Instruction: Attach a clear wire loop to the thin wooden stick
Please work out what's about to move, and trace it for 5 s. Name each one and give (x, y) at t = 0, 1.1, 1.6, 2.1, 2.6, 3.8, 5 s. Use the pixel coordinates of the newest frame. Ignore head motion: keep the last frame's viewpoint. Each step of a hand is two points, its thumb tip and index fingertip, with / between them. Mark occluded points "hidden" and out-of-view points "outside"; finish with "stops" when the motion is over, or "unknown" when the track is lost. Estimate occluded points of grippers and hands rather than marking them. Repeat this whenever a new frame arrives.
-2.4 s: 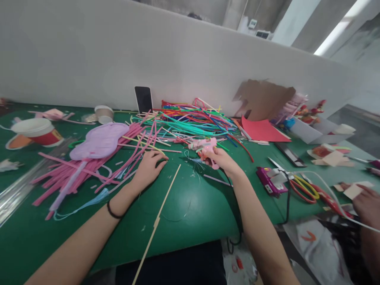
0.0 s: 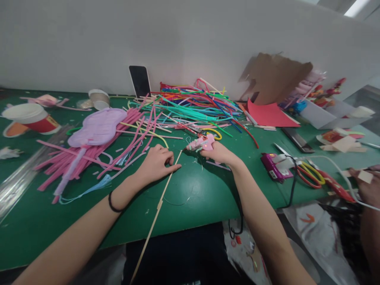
thin wooden stick: (160, 204) (157, 205) (159, 204) (157, 203) (156, 202) (157, 202) (148, 202)

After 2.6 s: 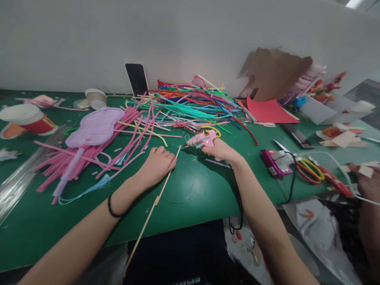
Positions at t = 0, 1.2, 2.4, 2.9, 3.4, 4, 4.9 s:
thin wooden stick: (156, 201) (157, 200) (148, 201) (149, 202) (148, 203) (152, 201) (154, 200)

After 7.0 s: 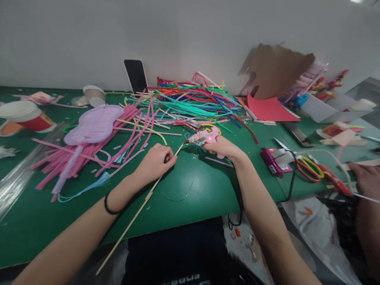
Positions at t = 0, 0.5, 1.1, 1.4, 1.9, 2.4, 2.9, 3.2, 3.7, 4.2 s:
left hand: (177, 157)/(170, 163) (176, 155)/(172, 163) (176, 154)/(173, 164) (179, 157)/(173, 163) (178, 156)/(174, 163) (177, 156)/(177, 159) (176, 154)/(175, 161) (180, 158)/(177, 157) (177, 156)/(177, 159) (177, 156)/(175, 155)

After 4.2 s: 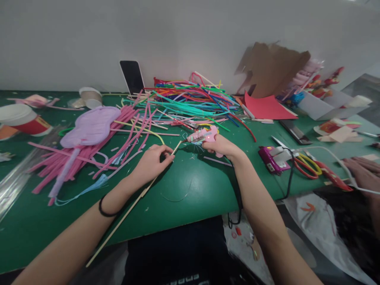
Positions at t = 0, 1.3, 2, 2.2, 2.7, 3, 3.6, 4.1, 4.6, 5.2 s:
left hand: (175, 157)/(173, 155) (174, 155)/(174, 154) (173, 153)/(175, 154) (175, 154)/(175, 154) (176, 155)/(175, 155) (176, 156)/(175, 157) (175, 153)/(173, 153) (174, 151)/(172, 150) (172, 149)/(171, 149) (170, 146)/(175, 149)

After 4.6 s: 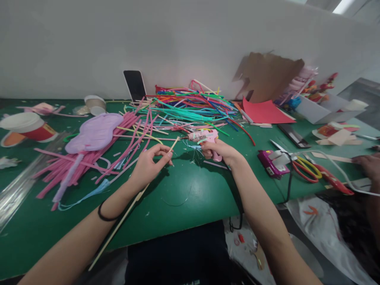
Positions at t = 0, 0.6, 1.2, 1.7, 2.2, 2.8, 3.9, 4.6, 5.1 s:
thin wooden stick: (139, 196) (141, 198) (148, 200) (148, 202) (147, 203) (147, 203) (145, 203) (146, 203) (143, 201)
left hand: (173, 154)/(171, 154) (170, 151)/(175, 154) (175, 154)/(170, 158) (177, 157)/(171, 162) (176, 156)/(172, 163) (175, 156)/(174, 161) (172, 154)/(177, 160) (175, 153)/(173, 154) (169, 149)/(170, 155)

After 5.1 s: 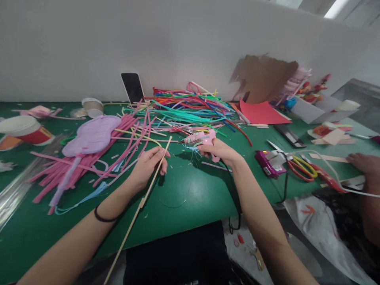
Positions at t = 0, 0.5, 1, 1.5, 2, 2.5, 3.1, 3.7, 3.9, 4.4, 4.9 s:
pink hot glue gun: (203, 139) (226, 147) (238, 150) stops
thin wooden stick: (142, 203) (136, 198) (135, 166) (120, 140) (143, 145) (160, 142) (165, 143) (165, 143) (164, 142) (163, 142) (157, 147)
clear wire loop: (178, 205) (178, 205) (178, 206) (179, 152) hidden hidden hidden hidden hidden hidden hidden
left hand: (167, 151)/(168, 157) (158, 146)/(161, 152) (129, 95)/(135, 108) (101, 38)/(122, 61) (141, 58)/(152, 80) (170, 88)/(182, 96) (178, 94)/(183, 97) (181, 94)/(183, 97) (178, 94)/(183, 98) (177, 92)/(182, 96) (163, 80)/(173, 87)
right hand: (197, 150)/(202, 152) (226, 152)/(234, 147) (192, 155)/(193, 155) (184, 131)/(182, 135) (237, 35)/(226, 41) (222, 22)/(213, 15) (224, 13)/(215, 28) (218, 21)/(208, 42) (214, 25)/(206, 33) (214, 30)/(211, 17) (228, 45)/(212, 56)

